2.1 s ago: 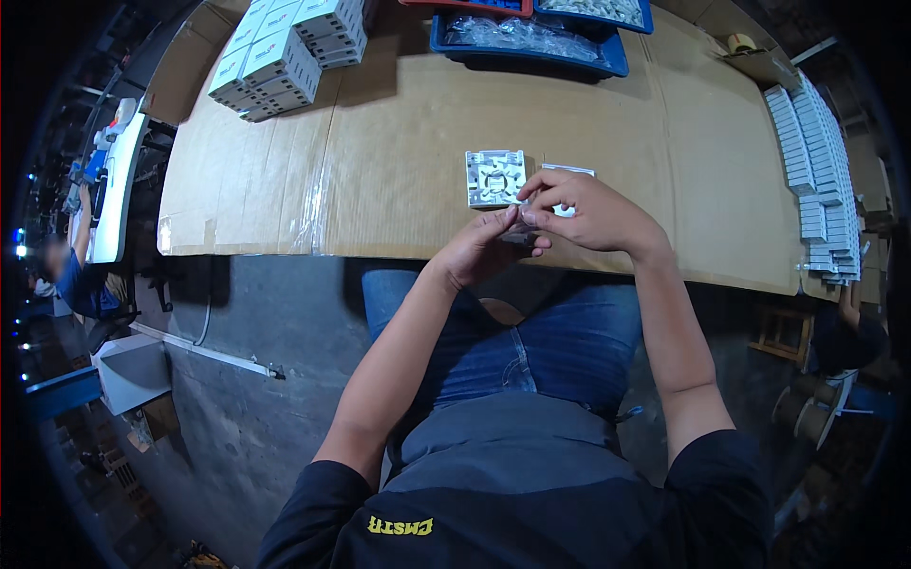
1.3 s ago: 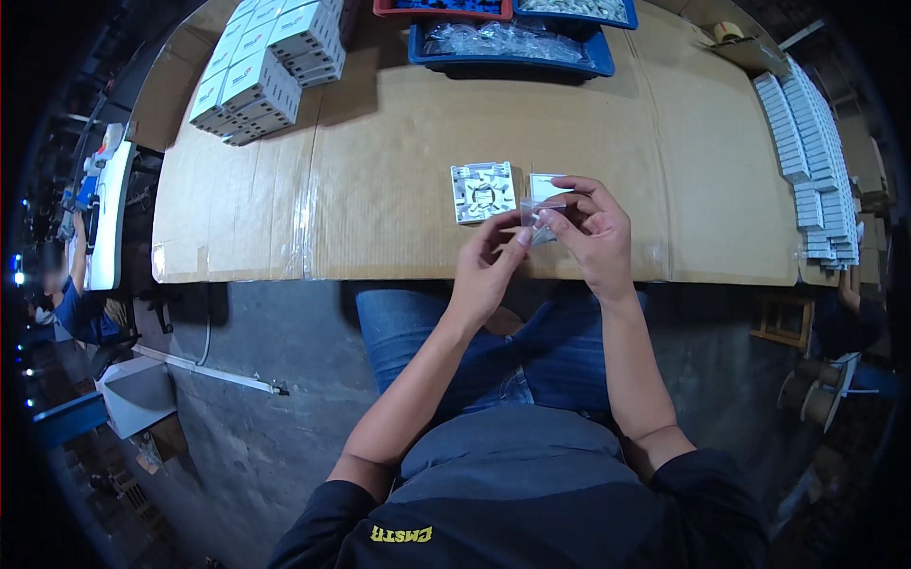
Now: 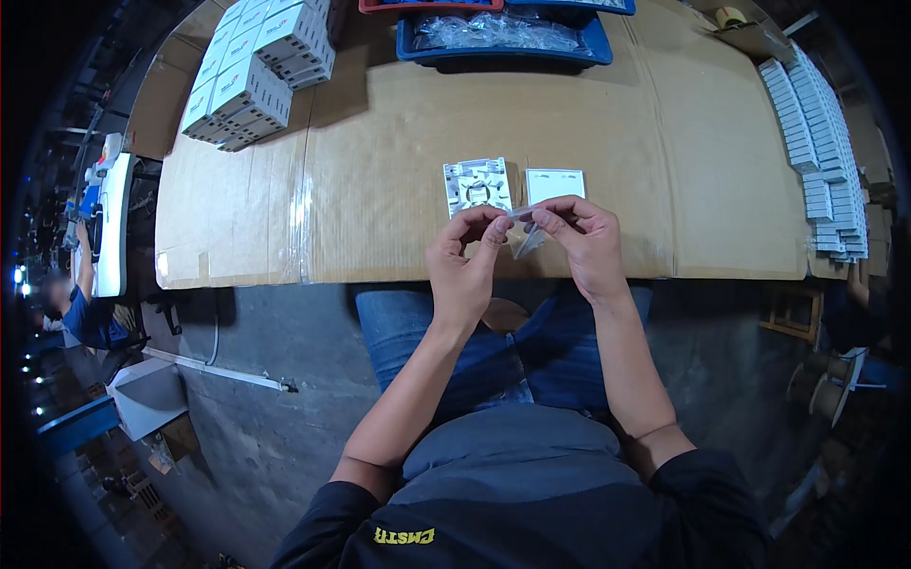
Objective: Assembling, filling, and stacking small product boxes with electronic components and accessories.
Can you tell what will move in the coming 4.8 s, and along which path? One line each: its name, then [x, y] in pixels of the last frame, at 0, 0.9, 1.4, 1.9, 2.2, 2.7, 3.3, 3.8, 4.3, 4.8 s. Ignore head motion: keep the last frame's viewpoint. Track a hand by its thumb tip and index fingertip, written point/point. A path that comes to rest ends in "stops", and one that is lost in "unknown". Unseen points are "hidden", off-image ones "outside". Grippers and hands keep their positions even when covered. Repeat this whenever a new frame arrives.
small clear plastic bag of accessories: [528, 232] [522, 244] [521, 244] [523, 245] [529, 238] [513, 220] [513, 218] [515, 220] [510, 217] [506, 208]
left hand: [503, 223]/[501, 215] [513, 232]/[509, 223] [512, 234]/[510, 225] [504, 226]/[520, 226] [496, 228]/[500, 221] [488, 216]/[488, 210] [496, 229]/[495, 212] [507, 235]/[499, 209] [505, 235]/[497, 211] [493, 228]/[484, 200]
right hand: [540, 214]/[533, 208] [526, 229]/[520, 218] [526, 230]/[522, 223] [536, 248]/[532, 239] [554, 231]/[548, 212] [539, 225]/[538, 198] [543, 220]/[542, 201] [542, 218]/[541, 199] [537, 222]/[534, 203] [532, 223]/[529, 200]

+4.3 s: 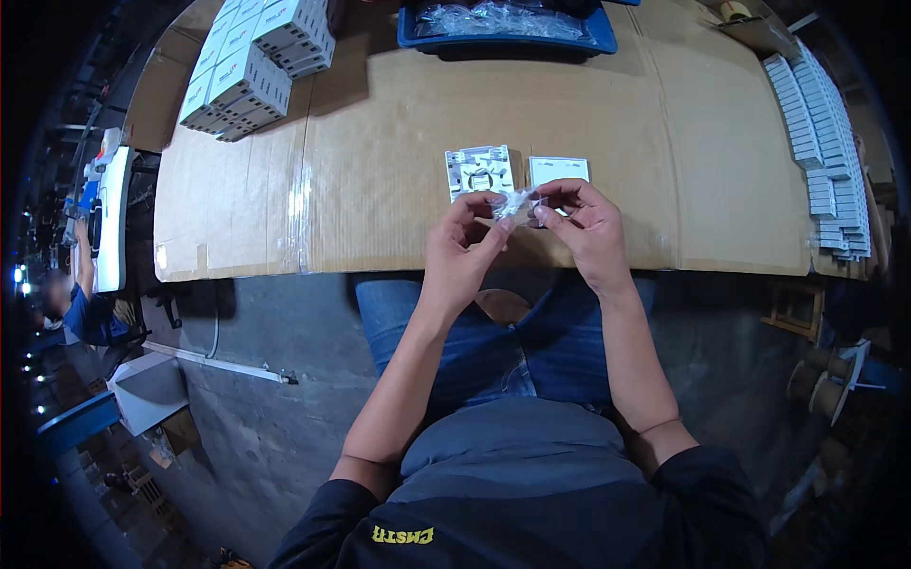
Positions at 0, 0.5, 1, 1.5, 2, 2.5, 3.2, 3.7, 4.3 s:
small clear plastic bag of accessories: [514, 206] [510, 197] [506, 198] [507, 203] [482, 178] [483, 183] [488, 190] [488, 185] [480, 184]
left hand: [508, 224]/[501, 201] [496, 217]/[487, 189] [493, 220]/[490, 191] [493, 219]/[492, 200] [468, 190]/[466, 176] [471, 198]/[468, 187] [482, 212]/[472, 194] stops
right hand: [541, 211]/[538, 192] [536, 213]/[533, 189] [532, 211]/[527, 188] [529, 207]/[524, 190] [507, 181]/[504, 169] [502, 184]/[506, 177] [510, 190]/[510, 182] [511, 178]/[504, 168] [506, 184]/[492, 174]

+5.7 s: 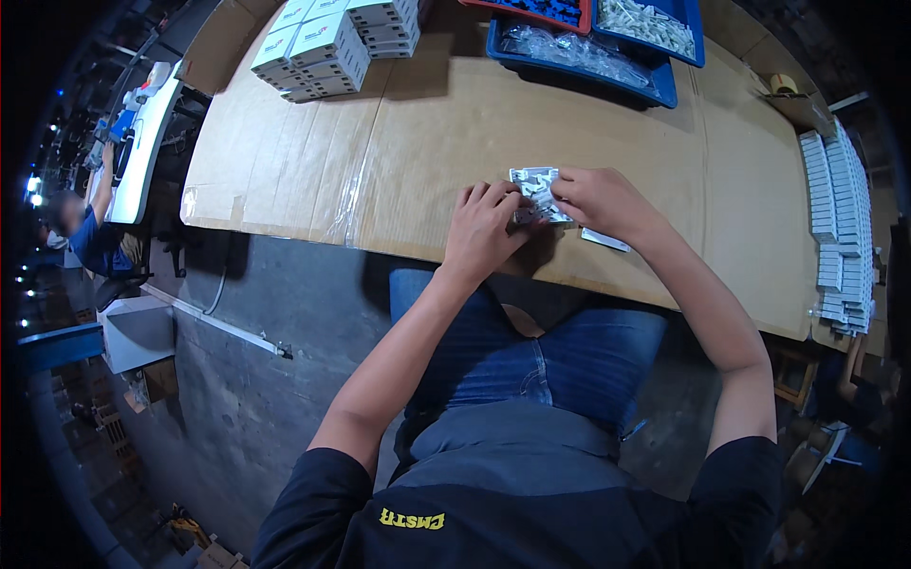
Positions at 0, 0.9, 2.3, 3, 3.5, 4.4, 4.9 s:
small blue connector: hidden hidden hidden outside outside [672, 137] [611, 146]
left hand: [534, 227]/[523, 205] [536, 224]/[524, 203] [545, 235]/[516, 167] [546, 234]/[518, 169] [536, 234]/[519, 171] stops
right hand: [562, 206]/[564, 196] [573, 212]/[570, 205] outside outside [709, 1]/outside [673, 164]/[677, 117] [605, 164]/[612, 131]

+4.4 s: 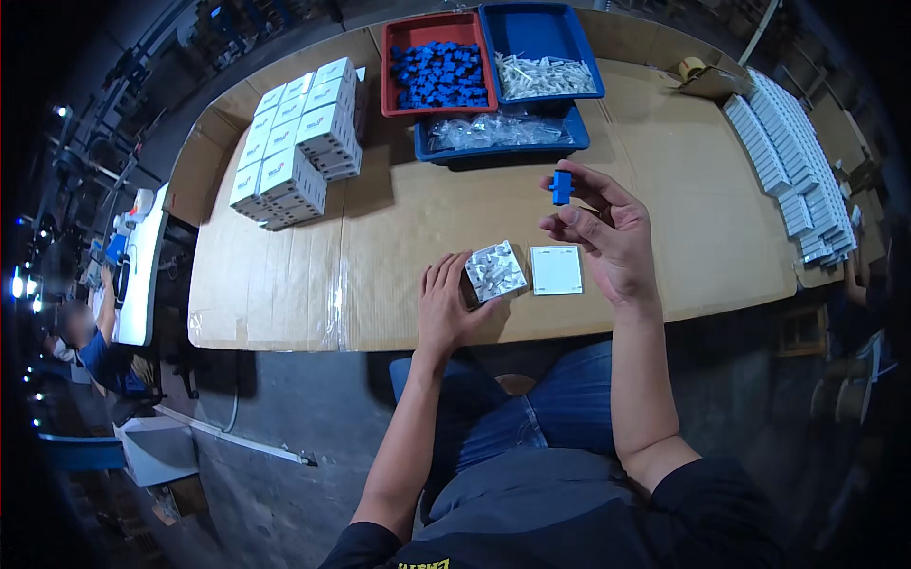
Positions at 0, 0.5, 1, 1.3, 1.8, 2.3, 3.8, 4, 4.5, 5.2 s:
small clear plastic bag of accessories: [495, 272] [495, 272] [495, 272] [495, 272] [495, 272] [495, 272] [485, 291] [491, 301] [497, 309] [486, 309]
white square plastic box base: [495, 272] [495, 272] [495, 272] [495, 272] [495, 272] [495, 272] [486, 291] [491, 301] [498, 309] [487, 311]
white square plastic cover with logo: [557, 270] [557, 270] [557, 270] [557, 270] [557, 270] [557, 270] [585, 262] [578, 272] [585, 265] [594, 275]
small blue connector: [562, 186] [527, 211] [479, 261] [479, 263] [479, 261] [482, 262] [506, 274] [521, 295] [526, 312] [514, 318]
left hand: [494, 300]/[467, 255] [494, 307]/[472, 256] [492, 304]/[465, 259] [493, 304]/[467, 258] [493, 305]/[466, 258] [494, 303]/[467, 257] [440, 277]/[485, 259] [436, 277]/[501, 269] [441, 284]/[508, 276] [449, 292]/[494, 272]
right hand: [565, 211]/[561, 167] [524, 229]/[524, 198] [486, 271]/[482, 253] [487, 271]/[483, 255] [487, 272]/[482, 257] [491, 289]/[485, 267] [597, 261]/[573, 249] [610, 265]/[568, 264] [634, 276]/[551, 254] [631, 259]/[564, 244]

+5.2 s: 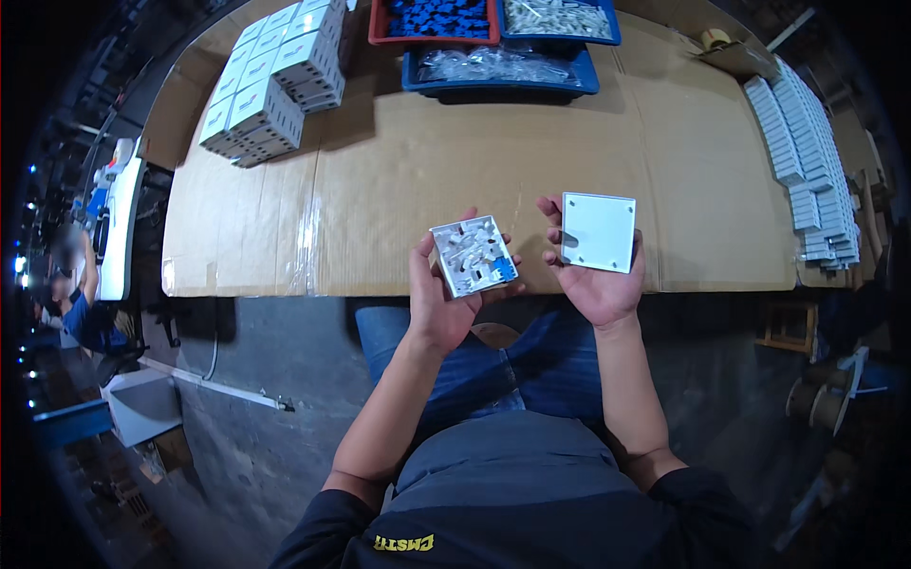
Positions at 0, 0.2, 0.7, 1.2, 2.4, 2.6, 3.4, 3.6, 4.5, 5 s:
small clear plastic bag of accessories: [471, 256] [473, 253] [480, 247] [486, 251] [513, 248] [508, 249] [510, 251] [515, 249] [514, 256] hidden
white square plastic box base: [473, 257] [476, 254] [481, 250] [486, 253] [509, 252] [507, 255] [509, 256] [513, 255] [514, 264] [502, 269]
white square plastic cover with logo: [598, 232] [595, 234] [587, 238] [596, 227] [508, 218] [502, 227] [500, 233] [505, 228] [505, 243] [501, 253]
small blue connector: [503, 269] [504, 270] [510, 268] [516, 273] [538, 267] [537, 269] [539, 267] [542, 266] [541, 272] hidden
left hand: [431, 233]/[484, 215] [429, 231]/[482, 216] [438, 230]/[489, 215] [438, 231]/[498, 219] [462, 229]/[517, 221] [461, 229]/[519, 220] [468, 227]/[520, 222] [476, 226]/[525, 223] [483, 233]/[528, 235] [474, 231]/[517, 234]
right hand: [641, 220]/[565, 193] [630, 223]/[584, 188] [643, 207]/[567, 194] [663, 196]/[575, 171] [520, 225]/[490, 199] [505, 234]/[491, 202] [500, 235]/[489, 222] [508, 224]/[490, 220] [502, 237]/[491, 234] [504, 260]/[489, 231]

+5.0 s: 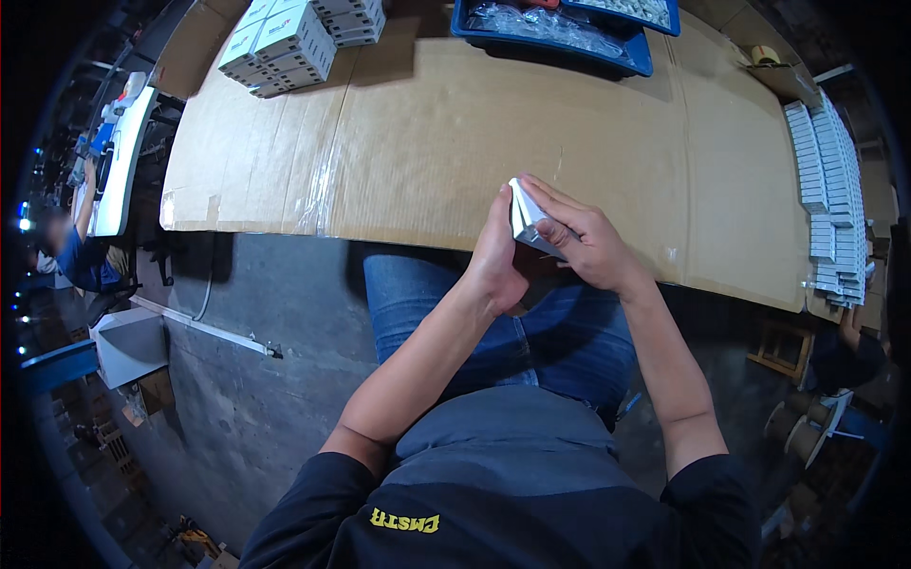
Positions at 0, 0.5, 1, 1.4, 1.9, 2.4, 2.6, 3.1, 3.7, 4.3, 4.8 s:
white square plastic box base: [531, 232] [529, 223] [545, 220] [535, 213] [538, 214] [546, 224] [550, 226] [549, 230] [550, 225] [532, 248] [532, 216]
white square plastic cover with logo: [535, 213] [539, 215] [548, 226] [537, 221] [535, 225] [543, 238] [549, 241] [548, 243] [550, 240] [536, 259] hidden
small blue connector: hidden hidden hidden hidden hidden [522, 220] [525, 225] [523, 226] [555, 206] hidden hidden
left hand: [508, 187]/[551, 197] [496, 186]/[537, 194] [543, 224]/[550, 220] [536, 226]/[535, 209] [532, 233]/[519, 184] [535, 242]/[527, 208] [535, 241]/[534, 211] [534, 245]/[530, 217] [536, 245]/[528, 206] [533, 255]/[534, 233] [518, 230]/[507, 213]
right hand: [541, 221]/[524, 189] [534, 243]/[522, 188] [556, 236]/[557, 211] [558, 233]/[557, 230] [556, 240]/[566, 221] [553, 251]/[555, 220] [557, 252]/[560, 216] [556, 253]/[560, 223] [576, 237]/[580, 207] [552, 253]/[558, 230] [585, 217]/[590, 179]

